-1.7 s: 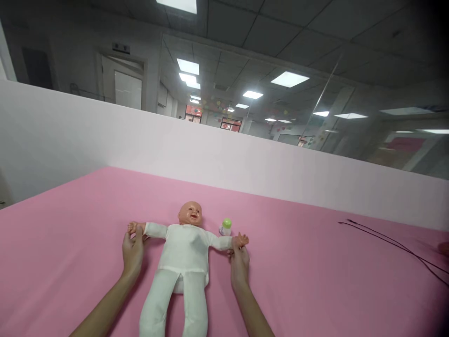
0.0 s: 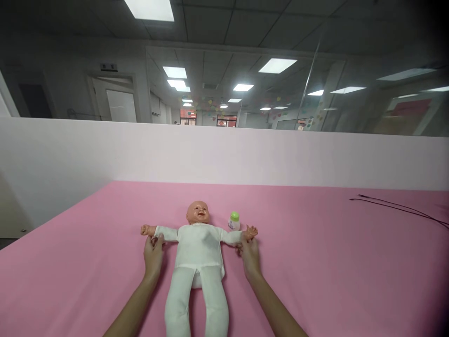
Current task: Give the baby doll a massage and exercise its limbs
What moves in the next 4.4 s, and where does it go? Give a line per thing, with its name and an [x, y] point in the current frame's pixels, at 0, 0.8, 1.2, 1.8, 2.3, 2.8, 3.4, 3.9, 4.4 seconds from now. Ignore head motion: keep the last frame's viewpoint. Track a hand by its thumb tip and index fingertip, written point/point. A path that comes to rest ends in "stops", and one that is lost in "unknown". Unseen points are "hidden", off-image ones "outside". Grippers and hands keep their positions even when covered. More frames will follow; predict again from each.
left hand: [163, 233]/[161, 234] [163, 234]/[163, 234] [176, 245]/[183, 237] [163, 233]/[163, 236] [176, 245]/[185, 239] [164, 234]/[164, 234] [172, 239]/[175, 233] [173, 240]/[178, 233] [163, 233]/[163, 233]

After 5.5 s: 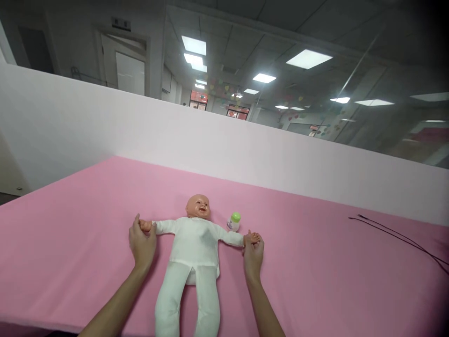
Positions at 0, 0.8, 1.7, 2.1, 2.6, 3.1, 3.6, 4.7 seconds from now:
left hand: [153, 221]/[136, 214] [156, 225]/[149, 220] [233, 207]/[233, 208] [222, 220]/[237, 225] [199, 217]/[209, 212] [192, 221]/[208, 216] [189, 221]/[207, 219] [192, 218]/[208, 216]
right hand: [248, 235]/[253, 231] [249, 241]/[248, 235] [235, 228]/[235, 214] [224, 233]/[223, 214] [203, 223]/[207, 207] [197, 230]/[202, 212] [194, 232]/[196, 215] [195, 228]/[207, 211]

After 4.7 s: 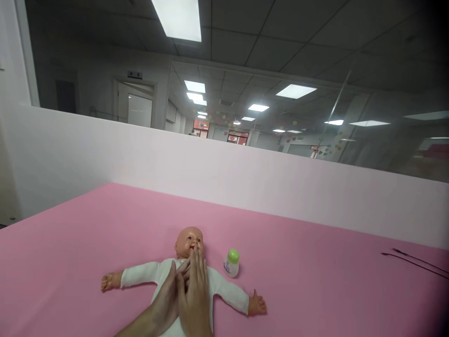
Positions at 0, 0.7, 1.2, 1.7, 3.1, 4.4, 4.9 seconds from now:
baby doll in white outfit: [184, 307] [184, 307] [184, 307] [182, 311] [182, 313] [178, 317] [178, 313]
left hand: [175, 261]/[197, 257] [167, 260]/[191, 254] [191, 271]/[196, 254] [173, 291]/[172, 266] [120, 280]/[118, 278] [155, 240]/[155, 250] [143, 286]/[154, 272]
right hand: [180, 275]/[195, 249] [173, 283]/[184, 253] [188, 270]/[195, 249] [200, 288]/[211, 274] [244, 302]/[255, 306] [216, 258]/[213, 260] unknown

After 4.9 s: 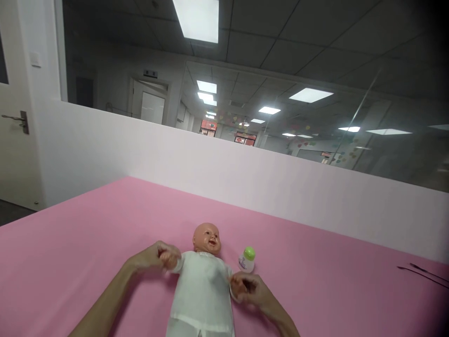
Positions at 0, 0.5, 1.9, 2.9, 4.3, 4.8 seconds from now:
baby doll in white outfit: [202, 300] [203, 302] [199, 312] [198, 308] stops
left hand: [171, 272]/[179, 261] [182, 239]/[184, 244] [176, 274]/[177, 266] [164, 236]/[149, 227] [238, 243]/[246, 249] [224, 253]/[239, 255]

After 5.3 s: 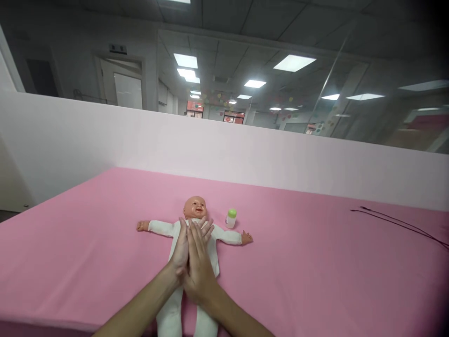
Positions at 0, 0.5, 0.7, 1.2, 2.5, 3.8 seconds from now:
baby doll in white outfit: [193, 256] [193, 256] [193, 256] [192, 256] [193, 255] [193, 265]
right hand: [178, 264]/[190, 224] [176, 260]/[183, 226] [189, 242]/[191, 223] [197, 237]/[201, 221] [234, 239]/[236, 239] [222, 269]/[218, 261]

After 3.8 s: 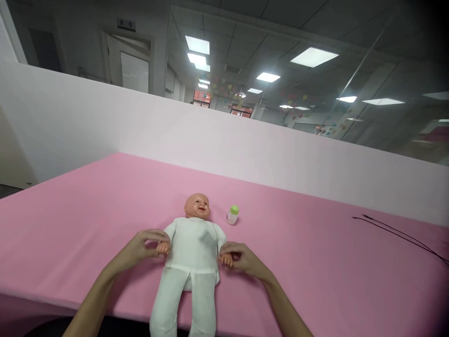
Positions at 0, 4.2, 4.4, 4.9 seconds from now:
baby doll in white outfit: [192, 256] [194, 237] stops
right hand: [223, 264]/[219, 256] [231, 215]/[232, 207] [220, 220]/[221, 204] [211, 216]/[214, 201]

